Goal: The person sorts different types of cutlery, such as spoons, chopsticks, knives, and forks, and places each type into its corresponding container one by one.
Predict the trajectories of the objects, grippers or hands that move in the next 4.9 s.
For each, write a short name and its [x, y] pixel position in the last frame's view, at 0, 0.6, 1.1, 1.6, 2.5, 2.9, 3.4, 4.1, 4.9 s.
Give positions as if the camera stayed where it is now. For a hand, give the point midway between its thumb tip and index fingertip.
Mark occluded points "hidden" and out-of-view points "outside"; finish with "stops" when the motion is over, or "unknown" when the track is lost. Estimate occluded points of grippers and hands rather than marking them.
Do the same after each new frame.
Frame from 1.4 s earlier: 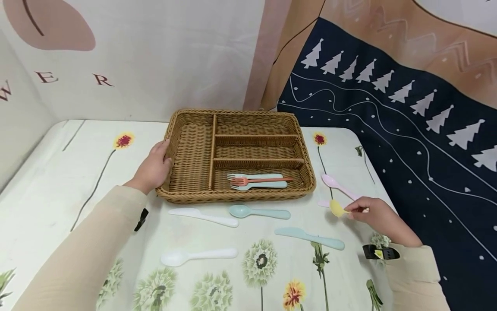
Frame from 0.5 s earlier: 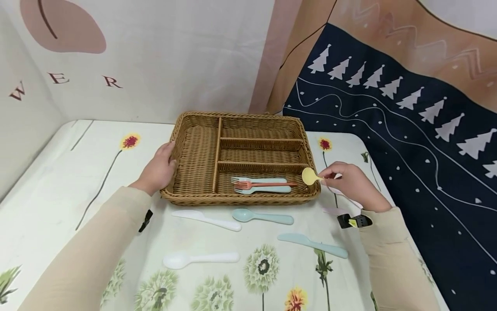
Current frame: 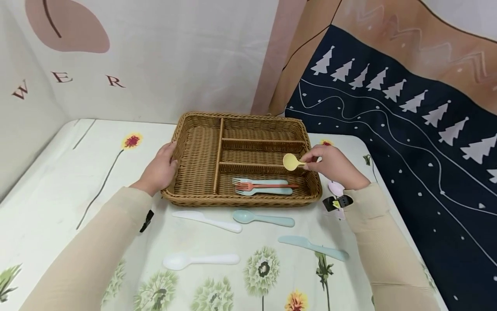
yellow plastic spoon: [297, 162] [277, 143] [266, 133] [258, 130] [254, 131] [253, 132] [247, 138] stops
right hand: [297, 165] [278, 145] [265, 135] [257, 132] [252, 133] [252, 135] [253, 135] [262, 124] [288, 122]

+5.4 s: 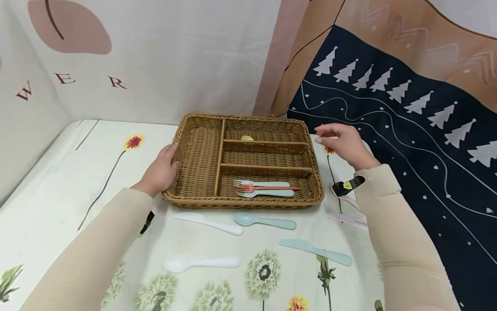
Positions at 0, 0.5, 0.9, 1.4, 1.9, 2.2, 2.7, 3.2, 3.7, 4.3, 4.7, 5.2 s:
pink plastic spoon: [349, 202] [349, 202] [349, 202] [349, 202] [349, 202] [349, 202] [350, 200] [348, 198] [348, 186] [342, 159] [327, 147] [307, 135]
right hand: [309, 135] [323, 149] [332, 159] [337, 173] [340, 187] [342, 193] [344, 200] [344, 202] [345, 189] [336, 161] [322, 149] [304, 138]

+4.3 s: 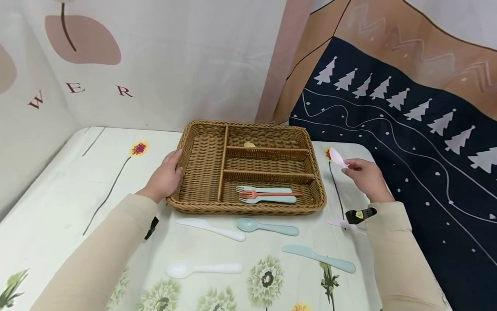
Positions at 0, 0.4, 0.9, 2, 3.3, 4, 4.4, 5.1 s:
pink plastic spoon: [342, 163] [328, 151] [308, 140] [279, 136] [257, 137] [249, 143] [255, 146] [255, 146]
right hand: [337, 167] [324, 155] [306, 144] [276, 139] [259, 141] [257, 143] [258, 141] [259, 135]

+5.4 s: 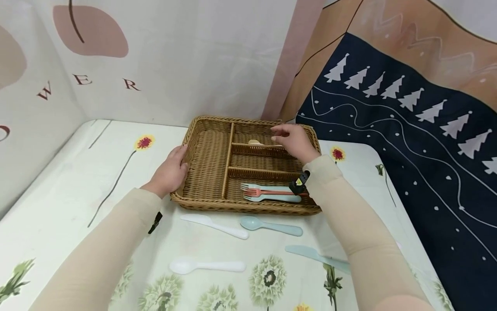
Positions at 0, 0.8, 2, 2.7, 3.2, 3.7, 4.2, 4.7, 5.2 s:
white plastic spoon: [207, 266] [207, 266] [207, 266] [207, 266] [207, 266] [207, 266] [200, 264] [202, 258] [213, 226]
right hand: [264, 134] [260, 154] [227, 198] [204, 231] [199, 252] [196, 260] [204, 267] [199, 259] [209, 228]

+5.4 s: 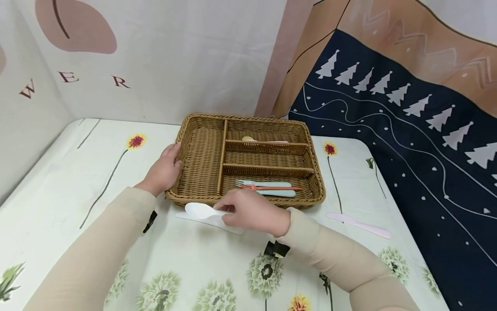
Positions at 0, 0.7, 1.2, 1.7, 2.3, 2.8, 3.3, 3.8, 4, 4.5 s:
white plastic spoon: [217, 213] [239, 175] [253, 153] [259, 142] [262, 135] [259, 134] [257, 135] [255, 141] [263, 141] [263, 141]
right hand: [212, 214] [234, 179] [248, 155] [253, 142] [257, 135] [255, 135] [254, 136] [254, 136] [255, 135] [260, 134]

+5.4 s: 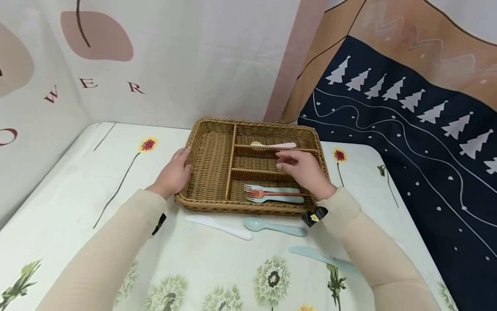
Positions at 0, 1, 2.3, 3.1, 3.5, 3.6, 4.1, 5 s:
light blue plastic spoon: [274, 227] [274, 227] [274, 227] [271, 226] [270, 225] [270, 225] [272, 225] [271, 216]
right hand: [270, 160] [270, 200] [266, 228] [264, 228] [265, 226] [265, 226] [266, 226] [264, 217]

